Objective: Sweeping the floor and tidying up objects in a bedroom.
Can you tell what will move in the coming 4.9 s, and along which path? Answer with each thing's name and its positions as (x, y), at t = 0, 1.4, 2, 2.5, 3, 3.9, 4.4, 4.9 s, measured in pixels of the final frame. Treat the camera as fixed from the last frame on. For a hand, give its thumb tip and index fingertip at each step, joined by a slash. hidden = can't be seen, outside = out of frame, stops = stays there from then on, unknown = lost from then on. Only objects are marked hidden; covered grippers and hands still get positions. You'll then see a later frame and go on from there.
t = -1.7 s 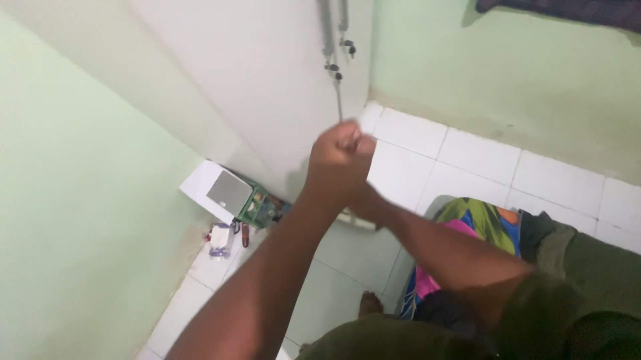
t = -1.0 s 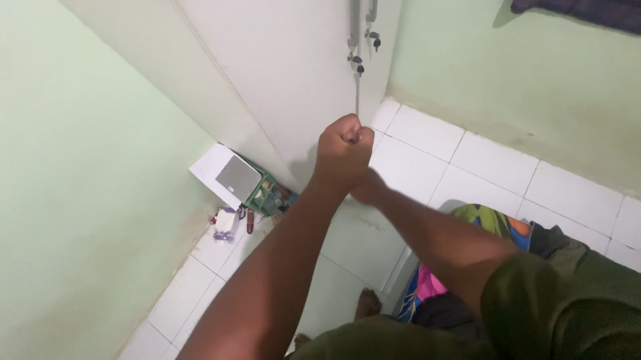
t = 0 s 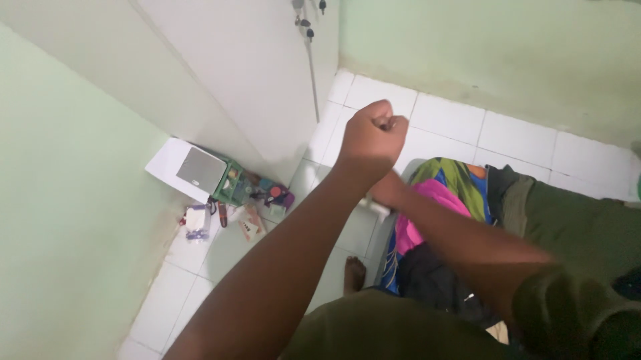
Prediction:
broom with yellow handle and white head: (375, 200) (349, 248) (331, 295) (385, 241) (458, 86) (406, 68) (417, 79) (369, 72)
left hand: (395, 122)/(379, 132) (375, 198)/(350, 202) (390, 236)/(368, 241) (484, 220)/(419, 209) (509, 77)/(472, 94) (452, 10)/(430, 30) (454, 45)/(437, 65) (389, 7)/(376, 29)
right hand: (349, 180)/(343, 171) (328, 208)/(332, 194) (339, 247)/(339, 228) (365, 182)/(372, 162) (433, 95)/(428, 96) (390, 87)/(389, 96) (381, 121)/(376, 119) (345, 87)/(345, 87)

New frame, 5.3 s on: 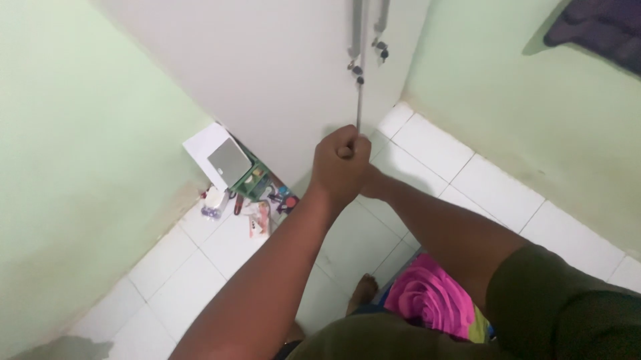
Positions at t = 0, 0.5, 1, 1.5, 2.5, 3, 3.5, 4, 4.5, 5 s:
broom with yellow handle and white head: (347, 153) (331, 207) (270, 291) (273, 288) (307, 308) outside outside outside outside outside
left hand: (362, 140)/(354, 155) (335, 178)/(311, 183) (263, 247)/(248, 260) (264, 258)/(250, 267) (301, 285)/(287, 291) outside outside outside outside outside
right hand: (333, 174)/(330, 170) (311, 186)/(307, 183) (269, 262)/(267, 246) (267, 247)/(269, 238) (298, 270)/(295, 255) (273, 306)/(275, 281) outside/(245, 343) (246, 348)/(249, 333) outside/(216, 349) (230, 339)/(227, 333)

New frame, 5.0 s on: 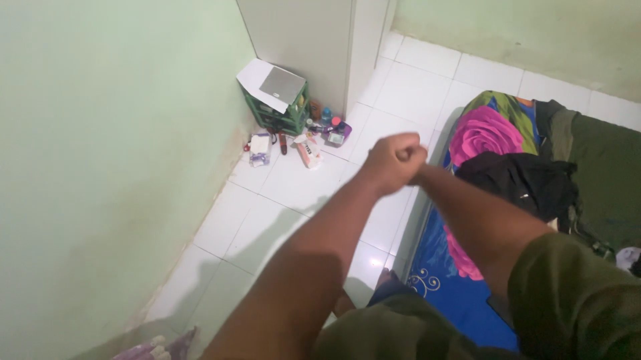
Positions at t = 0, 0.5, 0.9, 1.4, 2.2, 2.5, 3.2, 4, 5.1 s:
broom with yellow handle and white head: (405, 157) (337, 188) (298, 146) (320, 115) (298, 149) (304, 133) (260, 155) (243, 215) (191, 189)
left hand: (424, 151)/(407, 159) (351, 109)/(338, 127) (300, 38)/(283, 60) (294, 45)/(286, 63) (283, 47)/(278, 72) (295, 78)/(293, 103) (201, 86)/(205, 116) (184, 175)/(178, 206) (111, 168)/(123, 186)
right hand: (374, 161)/(368, 160) (326, 174)/(324, 170) (289, 136)/(289, 135) (305, 123)/(310, 121) (282, 158)/(292, 163) (297, 146)/(291, 147) (252, 173)/(259, 173) (236, 217)/(239, 216) (202, 202)/(218, 199)

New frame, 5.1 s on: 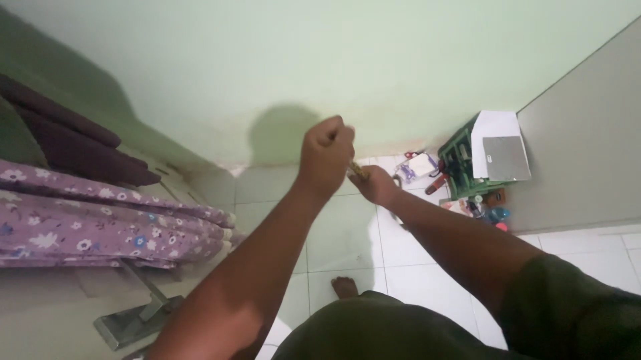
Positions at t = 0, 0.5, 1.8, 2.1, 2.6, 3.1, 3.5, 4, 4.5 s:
broom with yellow handle and white head: (361, 175) (344, 190) (334, 216) (299, 257) (377, 310) (337, 302) (427, 341) (411, 353) outside
left hand: (350, 127)/(341, 147) (329, 111)/(314, 130) (337, 161)/(316, 173) (337, 203)/(310, 210) (408, 309)/(399, 310) (401, 345)/(404, 336) (488, 340)/(465, 340) outside outside
right hand: (349, 177)/(358, 184) (316, 172)/(320, 175) (304, 188)/(296, 188) (313, 180)/(290, 183) (365, 266)/(370, 249) (360, 266)/(350, 252) (408, 291)/(409, 270) (404, 308)/(403, 287) (489, 349)/(499, 318)

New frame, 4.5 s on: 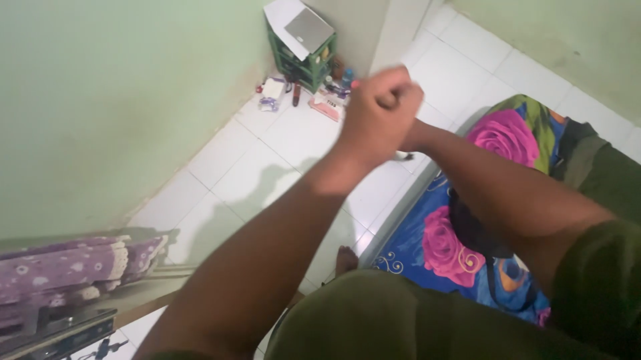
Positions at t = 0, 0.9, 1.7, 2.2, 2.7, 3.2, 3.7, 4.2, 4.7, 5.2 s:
broom with yellow handle and white head: (401, 152) (338, 167) (274, 180) (240, 194) (234, 195) (271, 162) (248, 239) (264, 176) (291, 229) (254, 167)
cream wooden door with metal handle: (65, 310) (65, 310) outside outside outside outside stops
left hand: (416, 91)/(400, 102) (369, 69)/(344, 92) (254, 136)/(239, 147) (181, 147)/(171, 161) (165, 158)/(153, 175) (217, 122)/(213, 139) (222, 182)/(211, 200) (206, 130)/(201, 151) (291, 180)/(274, 194) (198, 105)/(185, 121)
right hand: (365, 143)/(355, 118) (323, 147)/(319, 142) (264, 167)/(278, 171) (230, 179)/(253, 184) (223, 187)/(246, 189) (266, 157)/(282, 155) (239, 206)/(234, 198) (264, 169)/(279, 169) (279, 207)/(274, 205) (251, 162)/(261, 165)

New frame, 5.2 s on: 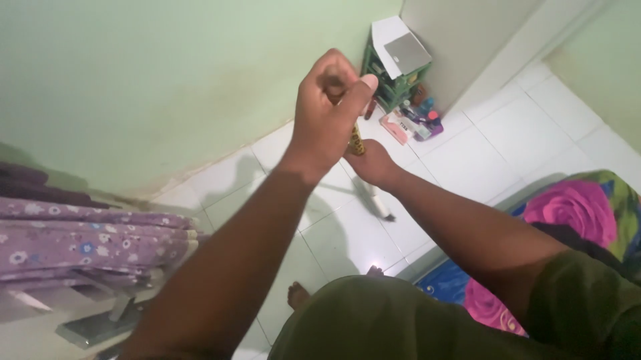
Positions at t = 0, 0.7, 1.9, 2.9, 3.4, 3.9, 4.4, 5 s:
broom with yellow handle and white head: (361, 160) (312, 160) (326, 6) (374, 85) (393, 45) outside (336, 46) (282, 144)
cream wooden door with metal handle: (65, 305) (65, 305) (65, 305) (65, 305) (65, 305) (65, 305) (65, 305) (2, 183)
left hand: (376, 88)/(356, 99) (299, 69)/(283, 85) outside outside outside outside outside (191, 182)/(170, 180)
right hand: (341, 156)/(346, 162) (284, 157)/(276, 153) (306, 42)/(314, 51) (329, 111)/(329, 121) (356, 70)/(333, 85) (336, 13)/(340, 24) (318, 46)/(315, 56) (256, 153)/(271, 158)

